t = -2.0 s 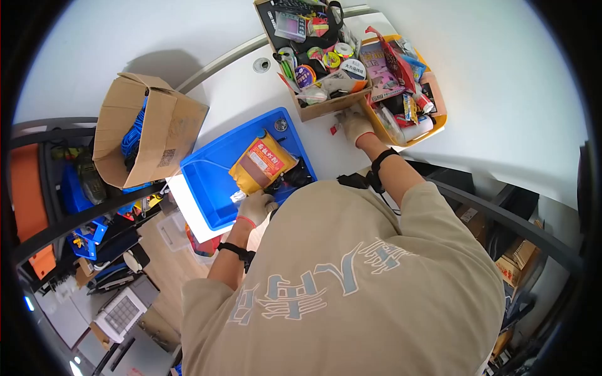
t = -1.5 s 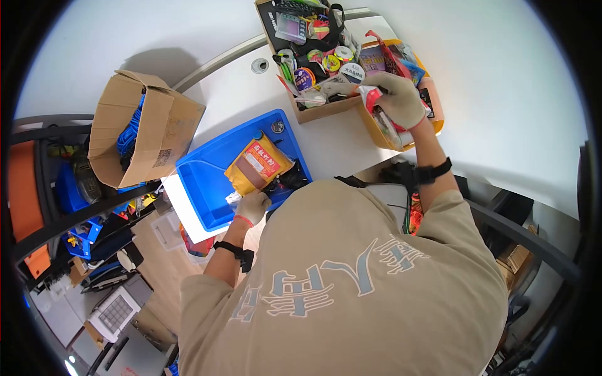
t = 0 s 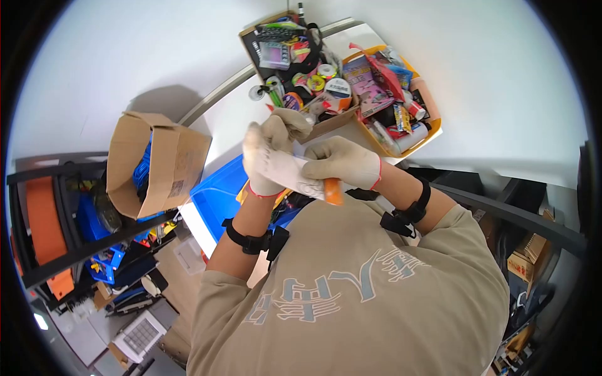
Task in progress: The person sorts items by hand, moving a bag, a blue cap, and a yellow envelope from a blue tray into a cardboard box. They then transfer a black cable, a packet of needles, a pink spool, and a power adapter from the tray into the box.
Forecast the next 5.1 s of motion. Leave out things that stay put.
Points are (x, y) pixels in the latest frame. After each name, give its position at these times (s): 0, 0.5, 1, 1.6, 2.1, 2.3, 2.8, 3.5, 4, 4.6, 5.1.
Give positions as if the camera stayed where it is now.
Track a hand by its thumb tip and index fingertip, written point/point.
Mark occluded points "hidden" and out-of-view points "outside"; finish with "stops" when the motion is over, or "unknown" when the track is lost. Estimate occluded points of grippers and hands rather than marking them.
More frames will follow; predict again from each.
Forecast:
white and orange flat packet: (296, 175) (354, 102) (347, 103) (338, 103) stops
blue round cap: hidden hidden hidden hidden (258, 161) (258, 161) (300, 191) (302, 133) (295, 107) (277, 80) (281, 80)
yellow pouch with red label: (246, 192) (246, 192) (246, 192) (246, 192) (246, 192) (246, 192) (246, 192) (246, 192) (246, 192) (262, 186) (258, 190)
left hand: (251, 130)/(286, 148) (336, 102)/(332, 96) (335, 110)/(331, 97) (240, 179)/(229, 172) (266, 170)/(253, 156) (266, 162)/(260, 155) (267, 174)/(261, 166) (271, 178)/(269, 158) (264, 186)/(251, 176) (264, 182)/(251, 176) (264, 185)/(258, 181)
right hand: (301, 173)/(309, 181) (385, 95)/(376, 92) (341, 104)/(343, 101) (352, 116)/(346, 101) (300, 194)/(297, 184) (306, 194)/(306, 183) (292, 204)/(293, 193) (291, 151)/(289, 129) (286, 118)/(279, 102) (274, 80)/(272, 73) (281, 74)/(282, 73)

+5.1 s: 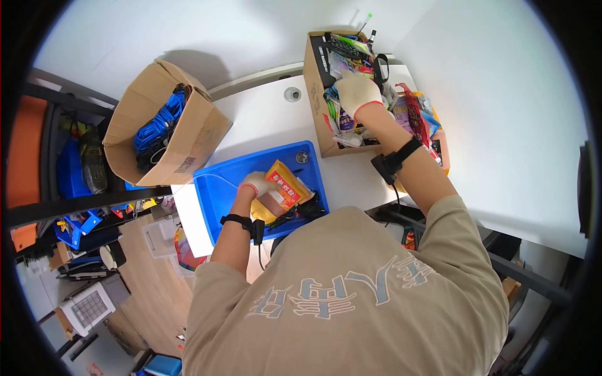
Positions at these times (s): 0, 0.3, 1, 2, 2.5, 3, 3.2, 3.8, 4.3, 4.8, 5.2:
yellow pouch with red label: (280, 192) (275, 197) (258, 177) (426, 123) (421, 122) (424, 129) stops
black power adapter with coiled cord: hidden hidden hidden (281, 189) (281, 189) (287, 184) (282, 194) (245, 184) (259, 165) (170, 151) (170, 111)
translucent white tube: (216, 176) (216, 176) (216, 176) (216, 176) (216, 176) (216, 176) (220, 186) (260, 156) (250, 160) (294, 202) (302, 216)
left hand: (279, 187)/(270, 182) (275, 192)/(272, 186) (241, 177)/(242, 156) (322, 192)/(313, 187) (290, 199)/(274, 183) (294, 190)/(283, 185) (286, 197)/(275, 195) (211, 187)/(232, 175) (244, 202)/(251, 160) (121, 176)/(138, 155) (150, 117)/(141, 117)
right hand: (345, 89)/(344, 88) (340, 97)/(340, 94) (272, 207)/(273, 184) (435, 136)/(443, 123) (425, 144)/(433, 128) (382, 189)/(387, 169) (346, 195)/(349, 175) (278, 204)/(270, 186) (275, 178)/(283, 166) (322, 165)/(307, 168) (329, 175)/(312, 181)

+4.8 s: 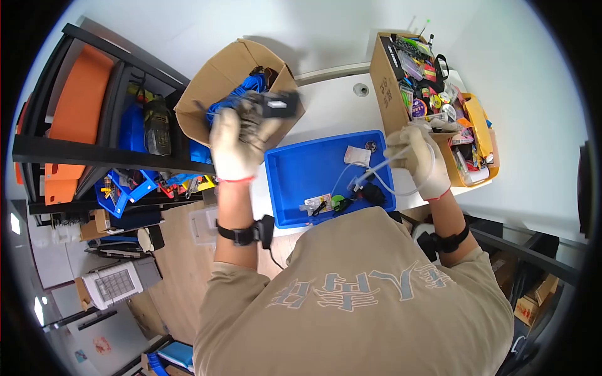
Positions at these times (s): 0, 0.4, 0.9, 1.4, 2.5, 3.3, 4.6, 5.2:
black power adapter with coiled cord: (263, 111) (251, 88) hidden hidden hidden hidden hidden hidden
translucent white tube: (381, 169) (384, 188) (416, 173) (452, 158) (436, 96) (429, 67) (446, 50) (436, 54)
left hand: (225, 111)/(244, 98) (238, 84)/(224, 85) (364, 199)/(361, 194) (332, 135)/(344, 143) (453, 88)/(447, 89) (423, 63)/(423, 63) (446, 79)/(441, 71) (443, 65)/(426, 59)
right hand: (414, 128)/(398, 135) (414, 143)/(396, 152) (449, 130)/(429, 126) (514, 127)/(509, 122) (455, 95)/(442, 92) (441, 94)/(433, 81) (450, 53)/(446, 55) (435, 70)/(435, 66)

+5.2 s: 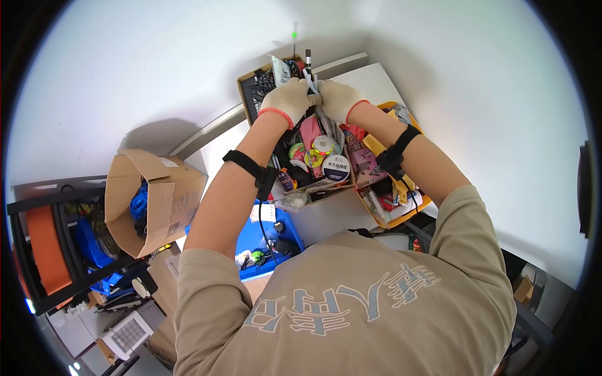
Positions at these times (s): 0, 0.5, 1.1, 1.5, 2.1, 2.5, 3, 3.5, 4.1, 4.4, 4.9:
translucent white tube: (311, 83) (320, 83) (322, 73) (311, 86) (314, 95) (318, 96) (319, 111) stops
left hand: (322, 98)/(301, 93) (313, 99)/(304, 89) (325, 96)/(310, 83) (326, 102)/(307, 97) (316, 105)/(305, 101) (319, 103)/(311, 97) (265, 121)/(268, 115) (270, 155)/(266, 132) (247, 270)/(236, 257) (243, 263)/(239, 256) (242, 270)/(238, 261)
right hand: (319, 101)/(322, 90) (322, 101)/(319, 75) (317, 78)/(325, 71) (314, 89)/(309, 81) (331, 110)/(330, 105) (330, 114)/(328, 102) (368, 137)/(370, 115) (305, 147)/(297, 119) (261, 260)/(259, 252) (264, 264)/(257, 252) (255, 259)/(253, 246)

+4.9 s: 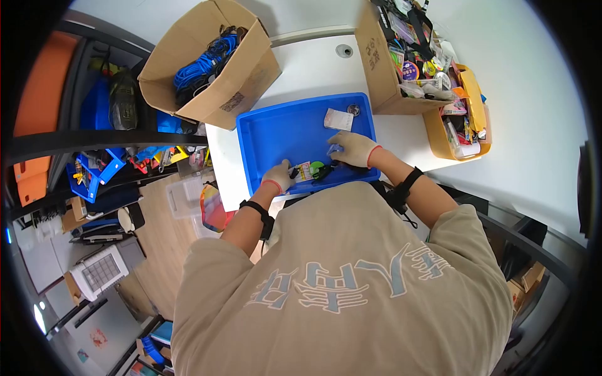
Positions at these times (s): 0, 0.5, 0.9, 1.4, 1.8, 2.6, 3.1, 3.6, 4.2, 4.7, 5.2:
small bundled black cable: (293, 173) (279, 142) (276, 116) (261, 113) (271, 110) hidden hidden hidden hidden hidden hidden
white, red and yellow hook packet: (302, 172) (291, 128) (283, 94) (275, 93) (290, 92) (333, 80) (302, 68) (345, 87) (390, 81) (425, 85) (453, 57)
small clear plastic bag: (335, 150) (307, 138) (308, 135) (309, 129) (314, 119) (341, 105) (346, 108) (448, 89) (441, 87) (443, 87) hidden
left hand: (294, 182)/(288, 172) (289, 146)/(294, 144) (292, 122)/(300, 116) (271, 118)/(284, 106) (289, 117)/(297, 111) (263, 60)/(254, 46) (294, 83)/(302, 82) (340, 97)/(339, 97) (389, 92)/(384, 91) (423, 107)/(419, 101) (406, 106)/(398, 98)
right hand: (334, 157)/(331, 144) (308, 144)/(307, 130) (306, 123)/(306, 127) (317, 124)/(317, 123) (323, 119)/(323, 110) (355, 97)/(348, 97) (373, 96)/(363, 81) (452, 107)/(445, 100) (458, 96)/(446, 91) (459, 99)/(451, 94) (462, 66)/(456, 67)

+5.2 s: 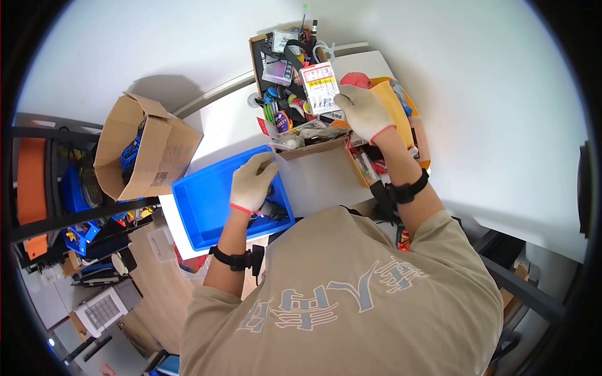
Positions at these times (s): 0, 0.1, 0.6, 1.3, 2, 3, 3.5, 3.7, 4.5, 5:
white, red and yellow hook packet: (321, 88) (312, 93) (305, 98) stops
green spool with pink label: (244, 218) (244, 218) (244, 218) (233, 211) (209, 209) (301, 106) (293, 114) (289, 117) stops
coiled black USB cable: (250, 222) (250, 222) (250, 222) (223, 218) (194, 217) (185, 225) (189, 216) (183, 216) (191, 215) (201, 213)
left hand: (274, 165)/(271, 155) (259, 175)/(257, 164) (253, 228)/(240, 212) (221, 215)/(229, 201) (191, 220)/(194, 195) (166, 213)/(191, 205) (164, 201)/(197, 203) (146, 198)/(195, 200) (195, 228)/(196, 224) (206, 234)/(184, 220)
right hand: (336, 94)/(338, 96) (327, 95)/(330, 94) (344, 100)/(341, 94) (284, 172)/(280, 156) (207, 219)/(210, 204) (311, 99)/(302, 89) (292, 101)/(298, 91) (188, 198)/(187, 178) (186, 226)/(179, 217) (200, 220)/(192, 216)

